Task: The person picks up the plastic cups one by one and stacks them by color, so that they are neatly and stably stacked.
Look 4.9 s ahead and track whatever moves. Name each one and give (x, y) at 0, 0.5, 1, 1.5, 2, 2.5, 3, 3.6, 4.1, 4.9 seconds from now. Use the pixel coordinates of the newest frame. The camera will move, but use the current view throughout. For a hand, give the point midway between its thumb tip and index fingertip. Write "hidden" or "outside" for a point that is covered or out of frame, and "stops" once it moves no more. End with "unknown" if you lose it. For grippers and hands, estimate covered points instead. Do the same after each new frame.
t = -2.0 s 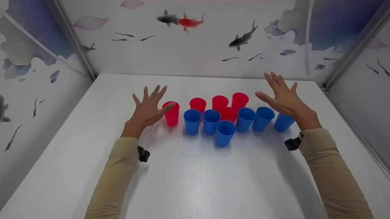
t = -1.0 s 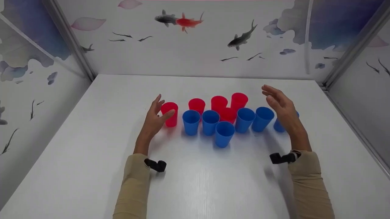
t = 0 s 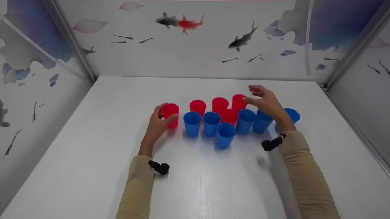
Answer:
red plastic cup: (239, 102) (239, 102) (239, 102) (239, 94) (231, 85) (211, 79) (189, 87) (172, 96) (170, 101) (170, 107)
right hand: (248, 94) (242, 97) (243, 100) (242, 88) (234, 78) (215, 73) (192, 81) (175, 89) (173, 96) (185, 93)

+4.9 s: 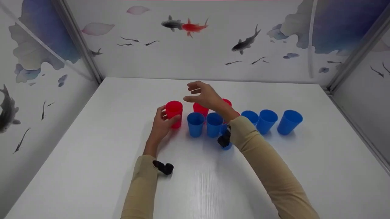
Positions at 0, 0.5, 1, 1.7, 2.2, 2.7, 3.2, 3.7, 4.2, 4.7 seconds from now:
red plastic cup: (200, 109) (200, 109) (200, 109) (201, 107) (202, 107) (204, 102) (196, 94) (180, 93) (174, 98) (174, 105)
right hand: (189, 94) (202, 96) (205, 103) (204, 107) (206, 105) (208, 98) (200, 90) (184, 87) (178, 94) (184, 93)

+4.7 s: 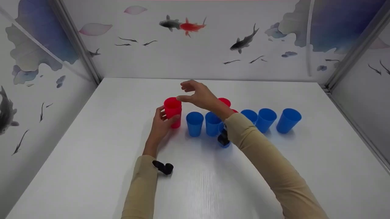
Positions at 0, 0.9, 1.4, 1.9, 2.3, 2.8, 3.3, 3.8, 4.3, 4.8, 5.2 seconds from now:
red plastic cup: (225, 102) (225, 102) (225, 102) (223, 106) (223, 105) (221, 96) (211, 87) (192, 85) (176, 88) (173, 97) (172, 102)
right hand: (182, 93) (223, 92) (224, 100) (224, 104) (224, 103) (224, 90) (214, 81) (194, 78) (179, 82) (175, 91) (181, 91)

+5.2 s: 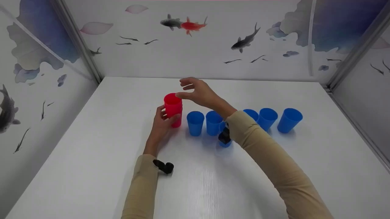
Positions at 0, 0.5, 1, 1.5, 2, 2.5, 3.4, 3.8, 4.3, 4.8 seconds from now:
red plastic cup: (232, 115) (232, 115) (232, 115) (232, 115) (232, 115) (232, 115) (230, 105) (226, 92) (217, 84) (199, 79)
right hand: (181, 90) (205, 87) (224, 94) (233, 102) (234, 113) (234, 116) (233, 100) (231, 87) (222, 78) (202, 73)

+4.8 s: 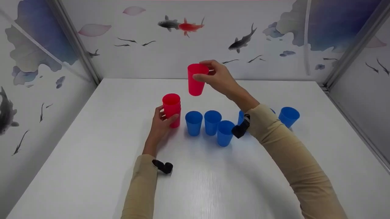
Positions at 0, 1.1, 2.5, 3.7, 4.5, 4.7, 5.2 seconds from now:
red plastic cup: (197, 79) (172, 89) (172, 99) stops
left hand: (175, 111) (176, 111) (176, 111) (176, 111) (172, 109) (169, 110) (181, 120)
right hand: (200, 73) (176, 84) (184, 94) (276, 92) (296, 108) stops

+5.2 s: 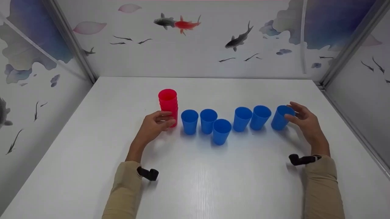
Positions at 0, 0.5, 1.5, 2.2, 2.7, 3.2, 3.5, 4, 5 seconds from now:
blue plastic cup: (190, 122) (190, 122) (195, 109) (221, 89) (257, 84) (276, 91) (283, 95) (287, 105) (280, 112)
left hand: (177, 118) (188, 116) (199, 104) (226, 82) (261, 78) (281, 84) (288, 88) (292, 99) (267, 94)
right hand: (290, 109) (289, 110) (286, 111) (284, 113) stops

